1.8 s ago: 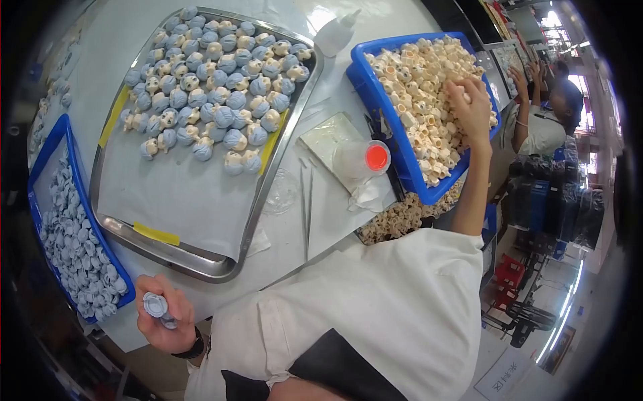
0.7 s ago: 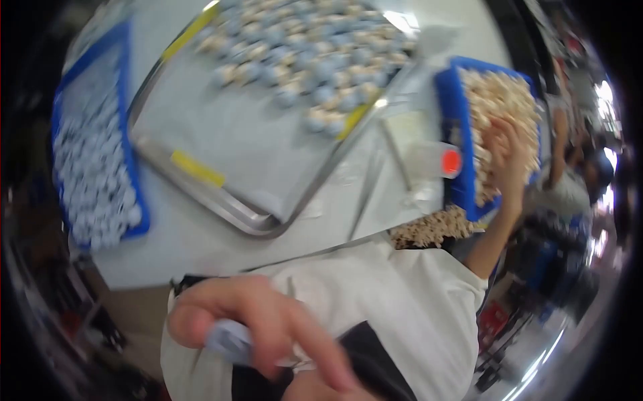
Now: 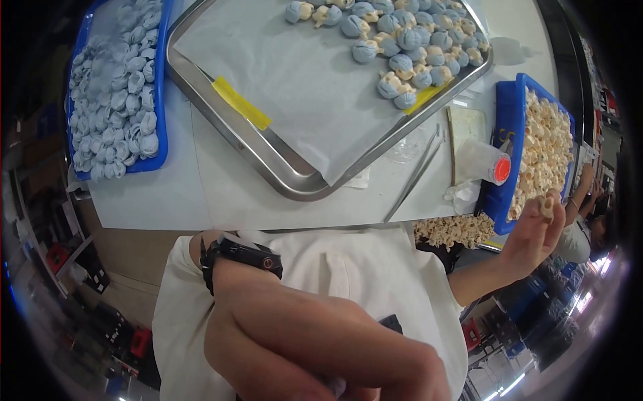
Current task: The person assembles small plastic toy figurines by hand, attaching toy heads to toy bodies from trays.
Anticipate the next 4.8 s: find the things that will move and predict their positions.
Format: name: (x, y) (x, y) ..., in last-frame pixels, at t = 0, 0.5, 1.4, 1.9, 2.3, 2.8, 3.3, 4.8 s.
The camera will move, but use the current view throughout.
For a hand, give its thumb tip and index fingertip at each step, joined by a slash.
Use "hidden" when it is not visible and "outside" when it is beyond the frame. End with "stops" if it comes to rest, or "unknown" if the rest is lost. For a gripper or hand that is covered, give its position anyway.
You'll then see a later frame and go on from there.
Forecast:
cream toy head: (548, 206) (503, 178) (506, 185) (412, 239) (385, 226) (389, 229) (389, 231) (382, 196)
light blue toy hair piece: (297, 272) (296, 247) (331, 206) (362, 207) (363, 221) (369, 230) (368, 231) (388, 210)
light blue toy hair piece: hidden (268, 232) (284, 197) (293, 210) hidden hidden hidden hidden
left hand: outside (266, 259)/(313, 231) (304, 212)/(334, 177) (352, 235)/(353, 185) (362, 246)/(365, 195) (368, 256)/(362, 213) (370, 264)/(359, 210) (385, 254)/(385, 148)
right hand: (544, 224)/(557, 204) (507, 187)/(520, 173) (501, 193)/(516, 186) (389, 245)/(432, 231) (374, 247)/(404, 208) (376, 253)/(394, 207) (383, 258)/(391, 209) (354, 201)/(370, 186)

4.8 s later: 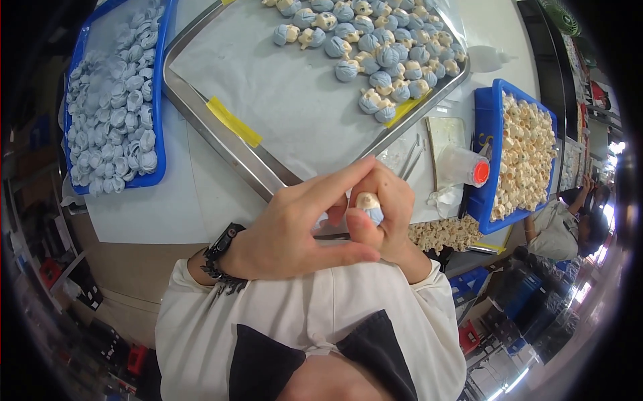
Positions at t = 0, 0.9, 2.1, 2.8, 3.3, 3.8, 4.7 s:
cream toy head: (367, 203) (392, 218) (373, 235) (439, 242) (368, 246) (363, 254) (390, 249)
light blue toy hair piece: (373, 216) (374, 216) (355, 220) (360, 227) (356, 244) (351, 249) (377, 251)
light blue toy hair piece: hidden hidden (313, 226) (315, 233) (311, 236) (311, 235) (301, 253)
left hand: (372, 255)/(368, 159) (363, 228)/(378, 178) (340, 234)/(362, 208) (354, 258)/(349, 200) (351, 281)/(354, 224) (353, 277)/(355, 232) (352, 294)/(365, 223)
right hand: (342, 208)/(356, 194) (349, 252)/(373, 183) (366, 267)/(377, 225) (428, 268)/(455, 222) (353, 267)/(360, 242) (341, 257)/(354, 231) (362, 261)/(391, 233)

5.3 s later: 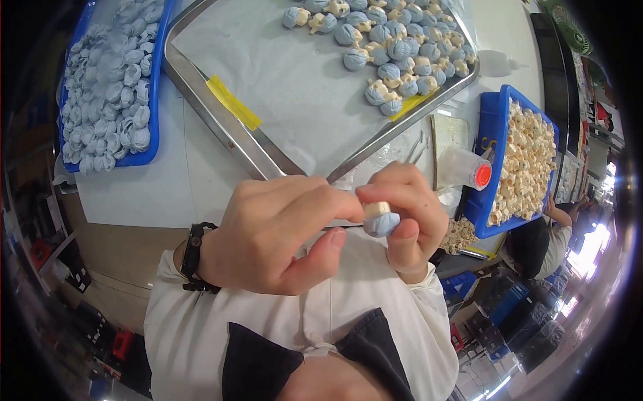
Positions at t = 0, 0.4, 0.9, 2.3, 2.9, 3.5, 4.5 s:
cream toy head: (376, 212) (401, 221) (371, 227) (364, 223) hidden hidden hidden
light blue toy hair piece: (382, 225) (417, 221) (390, 224) (383, 224) (370, 252) (367, 249) hidden
light blue toy hair piece: (295, 235) (294, 228) hidden hidden hidden hidden (302, 168)
left hand: (328, 235)/(346, 207) (359, 272)/(350, 181) (373, 268)/(366, 177) (365, 256)/(362, 184) (343, 253)/(371, 235) (326, 238)/(360, 235) (261, 141)/(323, 128)
right hand: (410, 234)/(368, 189) (456, 197)/(372, 212) (426, 197)/(340, 224) (410, 242)/(342, 195) (373, 291)/(362, 223) (377, 286)/(359, 227) (319, 172)/(327, 131)

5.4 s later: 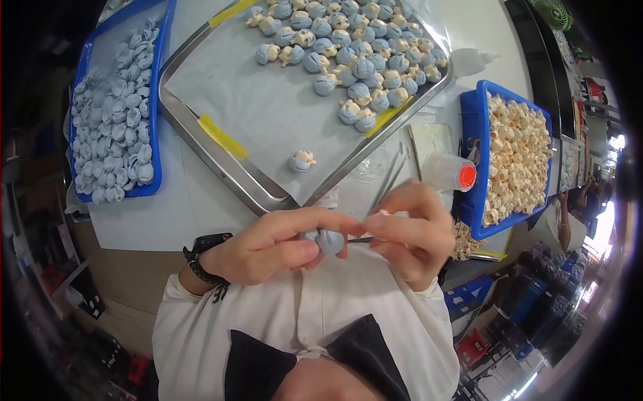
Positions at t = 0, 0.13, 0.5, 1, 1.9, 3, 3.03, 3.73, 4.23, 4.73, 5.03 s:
cream toy head: (382, 218) (385, 231) (377, 228) (475, 185) (482, 200) (330, 217) (330, 217) (313, 145) stops
light blue toy hair piece: (329, 241) (328, 237) (311, 220) (316, 241) (325, 225) (320, 218) (318, 217) (322, 149) stops
light blue toy hair piece: (308, 238) (303, 233) (288, 221) (289, 226) (283, 213) (270, 222) (269, 219) (234, 240) (273, 215) (311, 218) (305, 231)
left hand: (324, 248)/(352, 243) (315, 238)/(344, 230) (304, 226)/(321, 207) (302, 259)/(336, 218) (317, 247)/(321, 203) (316, 241)/(320, 204) (314, 237)/(318, 200) (206, 256)/(261, 228) (249, 221)/(280, 203) (304, 228)/(329, 192) (294, 239)/(325, 207)
right hand: (373, 243)/(385, 227) (363, 254)/(378, 214) (389, 259)/(398, 213) (476, 193)/(488, 179) (472, 206)/(491, 198) (326, 252)/(338, 205) (319, 248)/(335, 198) (522, 198)/(543, 184) (528, 190)/(540, 176) (325, 224)/(344, 206) (333, 233)/(351, 209)

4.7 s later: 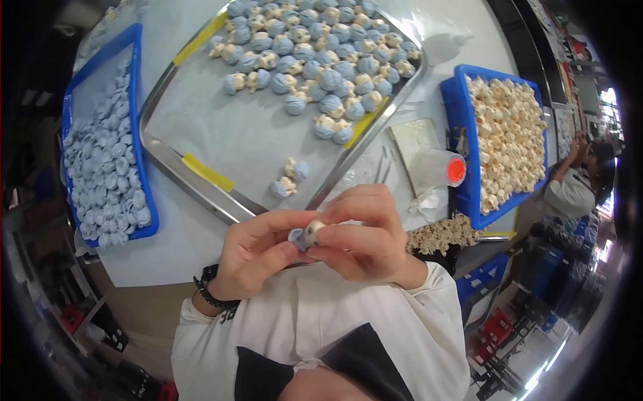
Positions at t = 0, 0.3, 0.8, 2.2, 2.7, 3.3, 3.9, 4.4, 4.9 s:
cream toy head: (315, 233) (322, 241) (393, 239) (381, 249) (332, 246) (328, 226) (324, 144) stops
light blue toy hair piece: (299, 239) (293, 252) (305, 234) (321, 240) (320, 245) (320, 234) (330, 149) stops
left hand: (290, 251)/(309, 213) (282, 263)/(308, 228) (292, 247)/(317, 211) (306, 262)/(302, 215) (304, 261)/(311, 224) (293, 235)/(307, 224) (95, 169)/(73, 136) (128, 71)/(125, 58) (132, 65)/(125, 57)
right hand: (310, 245)/(318, 230) (318, 252)/(328, 231) (392, 247)/(420, 224) (369, 256)/(393, 232) (327, 263)/(333, 237) (306, 257)/(317, 213) (343, 171)/(325, 137) (537, 232)/(535, 213) (505, 171)/(509, 156)

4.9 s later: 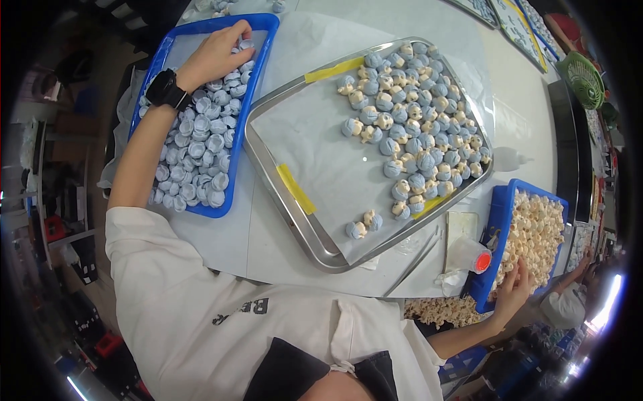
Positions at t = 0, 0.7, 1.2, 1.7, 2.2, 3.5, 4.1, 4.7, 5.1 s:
handful of light blue hair pieces: (243, 44) (206, 44) (198, 48) (169, 69) (318, 296) (277, 279) (283, 264) (349, 289) (344, 280)
cream toy head: hidden hidden hidden (516, 291) (384, 298) (383, 269) (388, 264) (387, 311) (366, 294)
metal tray of assembled toy heads: (367, 150) (367, 150) (367, 150) (367, 150) (367, 150) (370, 162) (381, 146) (375, 151) (375, 151)
left hand: (252, 50)/(247, 38) (214, 29)/(211, 28) (204, 28)/(205, 29) (173, 40)/(182, 43) (335, 271)/(346, 278) (290, 269)/(305, 269) (292, 251)/(310, 241) (361, 310)/(375, 278) (358, 292)/(370, 276)
right hand: (516, 269)/(524, 259) (519, 274)/(525, 272) (522, 279)/(529, 275) (531, 297)/(533, 281) (384, 308)/(386, 292) (381, 274)/(379, 259) (388, 270)/(383, 253) (369, 318)/(396, 298) (363, 303)/(375, 287)

